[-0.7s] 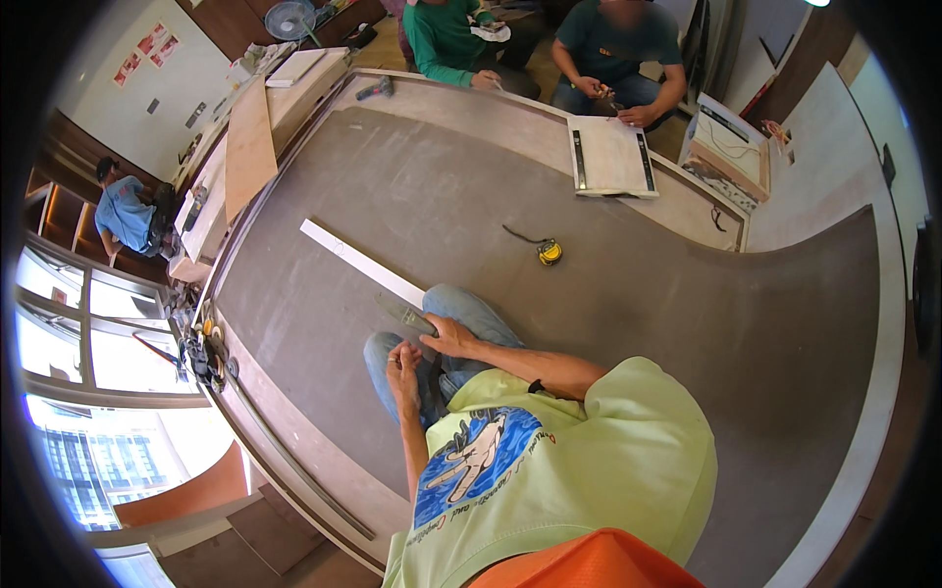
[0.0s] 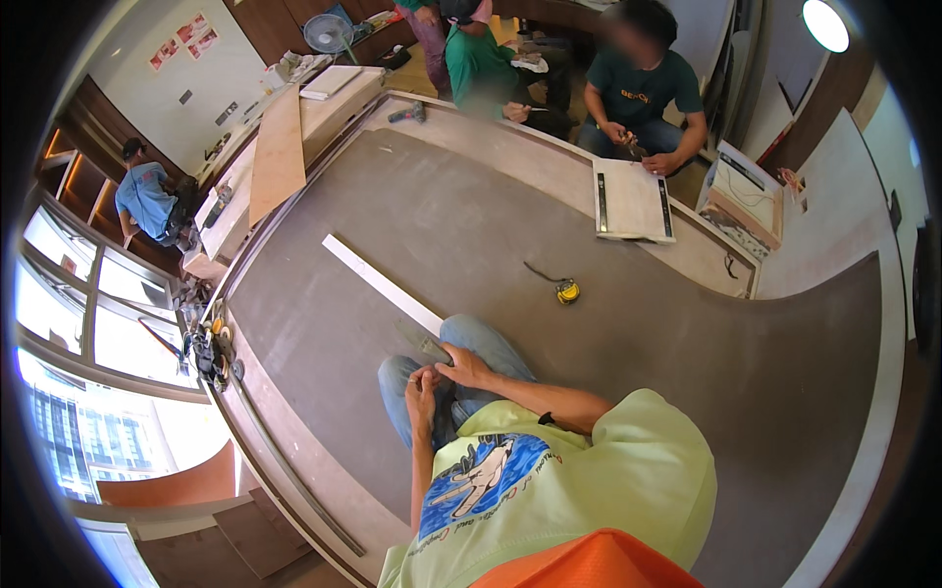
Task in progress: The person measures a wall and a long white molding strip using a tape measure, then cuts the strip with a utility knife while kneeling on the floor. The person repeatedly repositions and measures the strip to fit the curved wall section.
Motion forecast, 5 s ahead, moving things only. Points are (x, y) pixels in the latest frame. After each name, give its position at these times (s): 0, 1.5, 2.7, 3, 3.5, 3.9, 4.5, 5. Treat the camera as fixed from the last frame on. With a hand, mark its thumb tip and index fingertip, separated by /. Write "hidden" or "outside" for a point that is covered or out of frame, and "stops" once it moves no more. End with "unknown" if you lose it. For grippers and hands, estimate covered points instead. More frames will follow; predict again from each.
gray utility knife: (430, 347) (426, 342) (442, 292) (430, 280) (410, 285) (387, 278) (379, 267) (436, 313)
left hand: (426, 371)/(430, 369) (433, 375)/(434, 373) (386, 333)/(389, 337) (356, 283)/(355, 285) (337, 250)/(333, 247) (339, 250)/(335, 245) stops
right hand: (438, 367)/(439, 346) (432, 363)/(436, 346) (440, 303)/(444, 303) (426, 288)/(431, 294) (408, 288)/(417, 296) (388, 280)/(399, 284) (378, 269)/(388, 273) (434, 314)/(446, 314)

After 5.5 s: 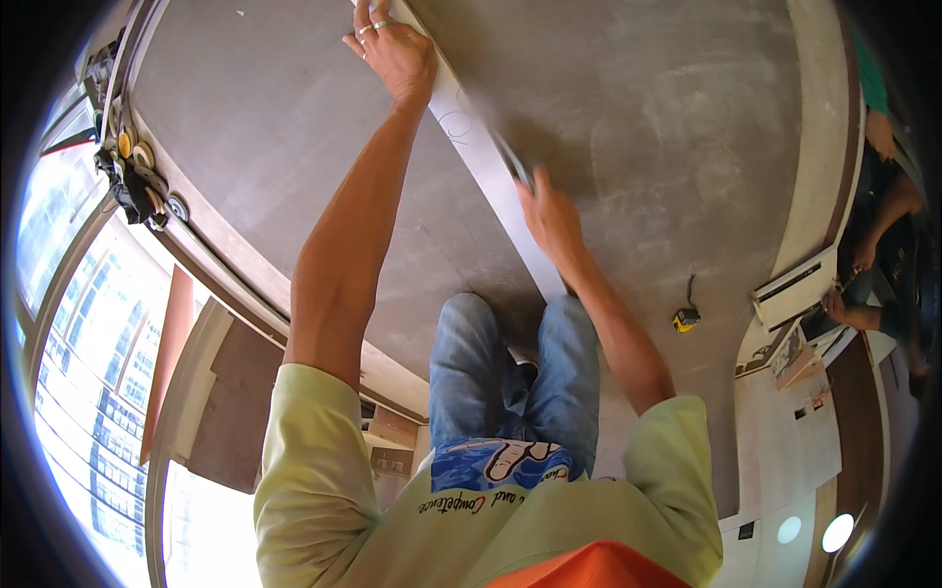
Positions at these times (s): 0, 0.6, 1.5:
gray utility knife: (517, 166) (477, 90) (540, 204)
right hand: (522, 195)/(539, 185) (484, 122)/(507, 123) (539, 223)/(559, 213)

